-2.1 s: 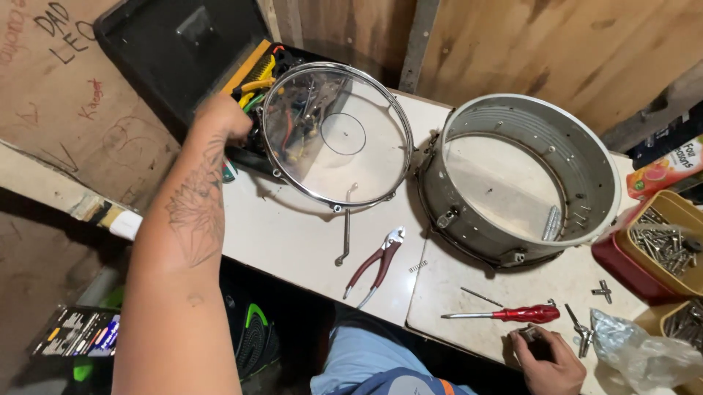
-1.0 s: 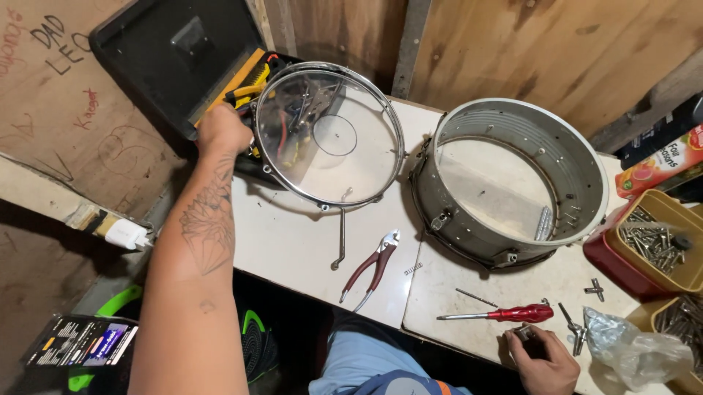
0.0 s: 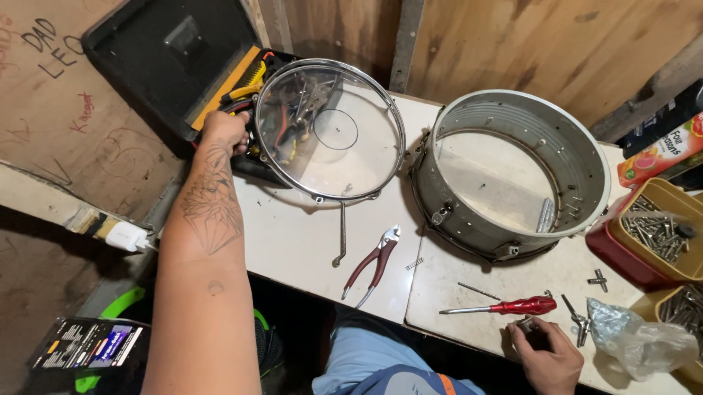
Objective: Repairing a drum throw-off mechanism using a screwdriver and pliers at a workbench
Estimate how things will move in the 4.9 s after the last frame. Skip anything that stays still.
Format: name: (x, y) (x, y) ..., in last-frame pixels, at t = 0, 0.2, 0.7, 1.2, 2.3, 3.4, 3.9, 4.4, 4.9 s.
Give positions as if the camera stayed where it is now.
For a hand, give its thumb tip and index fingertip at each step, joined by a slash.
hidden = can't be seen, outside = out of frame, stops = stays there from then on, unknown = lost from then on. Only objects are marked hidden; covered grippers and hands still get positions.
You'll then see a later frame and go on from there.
claw hammer with blue and black handle: (237, 105) (235, 97) (238, 92) (234, 87) hidden hidden (495, 326) (491, 329) (493, 338)
metal drum throw-off housing: (529, 329) (527, 327) (528, 327) (526, 329) (525, 328) (520, 332) (535, 335) (539, 342) (534, 344)
left hand: (248, 112)/(245, 124) (244, 103)/(239, 115) (230, 88)/(220, 95) (233, 91)/(218, 88) (240, 76)/(218, 64) (242, 152)/(236, 165) (478, 346)/(488, 320) (477, 354)/(485, 330) (483, 358)/(490, 336)
right hand: (514, 324)/(530, 317) (512, 325)/(527, 317) (514, 325)/(529, 317) (512, 327)/(527, 317) (512, 326)/(527, 317) (504, 329)/(521, 321) (515, 330)/(531, 320) (519, 329)/(542, 341) (523, 337)/(534, 326)

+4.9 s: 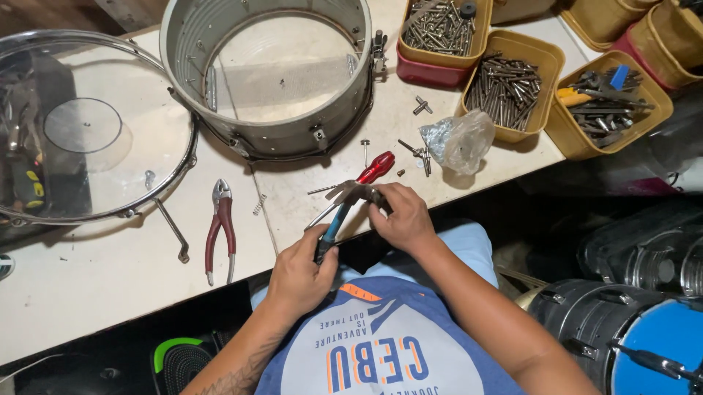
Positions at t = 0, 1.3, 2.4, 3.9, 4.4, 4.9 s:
claw hammer with blue and black handle: (333, 227) (333, 222) (331, 218) (325, 206) (316, 198) (321, 202)
left hand: (333, 251)/(330, 227) (330, 247)/(327, 220) (329, 246)/(325, 215) (323, 237)/(319, 206) (319, 236)/(306, 203) (322, 241)/(310, 209)

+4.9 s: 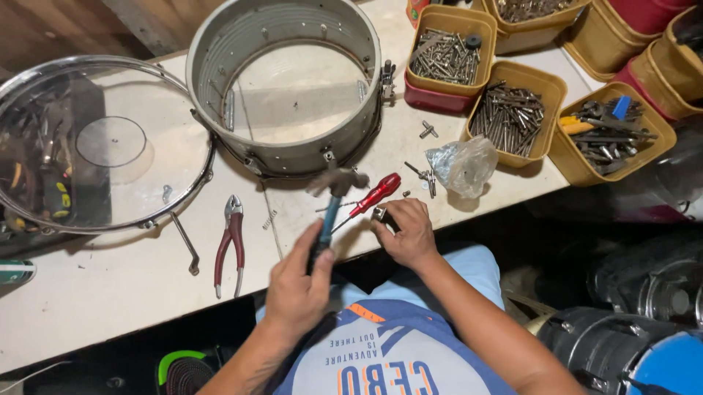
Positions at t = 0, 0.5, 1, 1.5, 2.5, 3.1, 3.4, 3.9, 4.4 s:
claw hammer with blue and black handle: (328, 219) (322, 217) (328, 218) (323, 212) (311, 215) (354, 243) (344, 227) (345, 232) (338, 229)
left hand: (328, 257)/(318, 226) (322, 253)/(311, 220) (327, 255)/(318, 222) (323, 250)/(312, 217) (315, 245)/(306, 220) (343, 274)/(344, 246) (337, 263)/(334, 235) (342, 261)/(339, 231) (337, 263)/(329, 231)

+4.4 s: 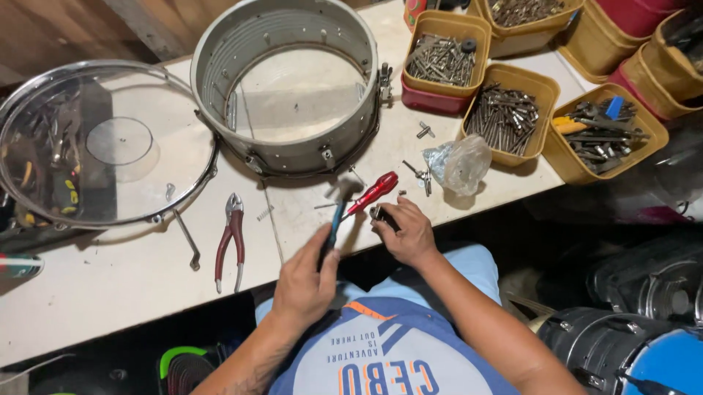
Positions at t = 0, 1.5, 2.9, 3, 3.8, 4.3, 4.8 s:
claw hammer with blue and black handle: (335, 223) (285, 225) (277, 226) stops
metal drum throw-off housing: (383, 216) (388, 224) (421, 237) (422, 238) (421, 243) (416, 253) (412, 252)
left hand: (334, 256)/(327, 225) (279, 253)/(275, 235) (339, 198)/(338, 197) (338, 197)/(338, 194) (392, 258)/(401, 246) (395, 252)/(391, 254) (395, 262)/(386, 261)
right hand: (375, 222)/(380, 206) (376, 224)/(382, 210) (411, 248)/(412, 225) (413, 249)/(411, 224) (415, 249)/(415, 227) (405, 259)/(406, 238) (402, 259)/(405, 239)

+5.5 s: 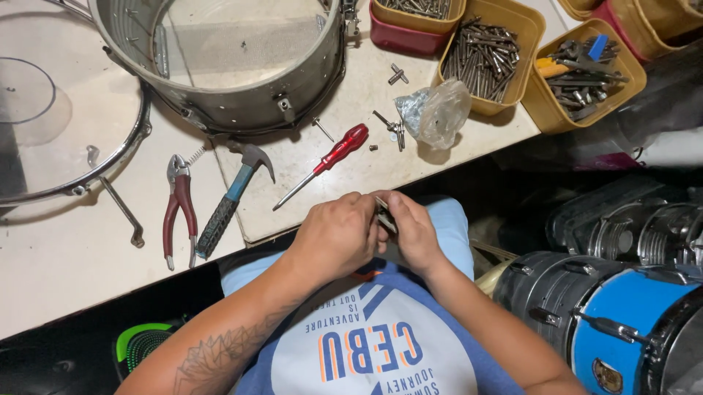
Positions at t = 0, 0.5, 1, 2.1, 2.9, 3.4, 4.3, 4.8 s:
metal drum throw-off housing: (384, 215) (384, 221) (383, 223) (363, 210) (358, 190) (361, 190) (366, 199) (373, 196)
left hand: (372, 222)/(365, 221) (373, 214)/(357, 225) (371, 216)/(360, 228) (363, 185)/(346, 189) (349, 174)/(347, 174) (353, 172)/(348, 175) (361, 176)/(355, 180) (376, 159)/(366, 166)
right hand: (392, 196)/(366, 200) (386, 202)/(363, 204) (382, 212)/(362, 205) (349, 221)/(349, 201) (343, 204)/(341, 181) (347, 207)/(339, 176) (356, 217)/(341, 186) (362, 216)/(347, 183)

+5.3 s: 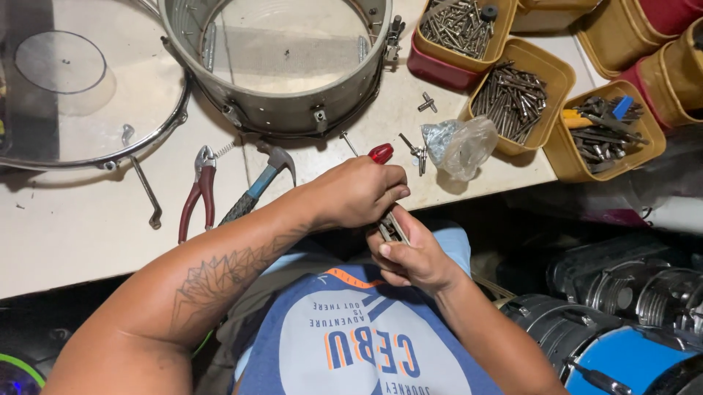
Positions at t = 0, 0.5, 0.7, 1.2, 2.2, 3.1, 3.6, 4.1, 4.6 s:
metal drum throw-off housing: (392, 228) (388, 222) (404, 214) (400, 207) (414, 207) (405, 205) (403, 207) (398, 206) (389, 224)
thin metal drill bit: hidden hidden (353, 197) (358, 199) (368, 203) hidden hidden hidden hidden
left hand: (404, 193)/(397, 197) (382, 194)/(379, 188) (365, 173)/(346, 179) (345, 203)/(336, 205) (350, 218)/(363, 206) (388, 210)/(382, 206) (388, 220)/(383, 213) (389, 185)/(389, 182) (387, 189)/(410, 189)
right hand: (381, 250)/(366, 212) (375, 241)/(370, 209) (396, 235)/(387, 194) (413, 187)/(382, 185) (442, 192)/(412, 181) (427, 189)/(396, 181) (422, 189)/(393, 182) (388, 217)/(381, 192) (377, 238)/(375, 208)

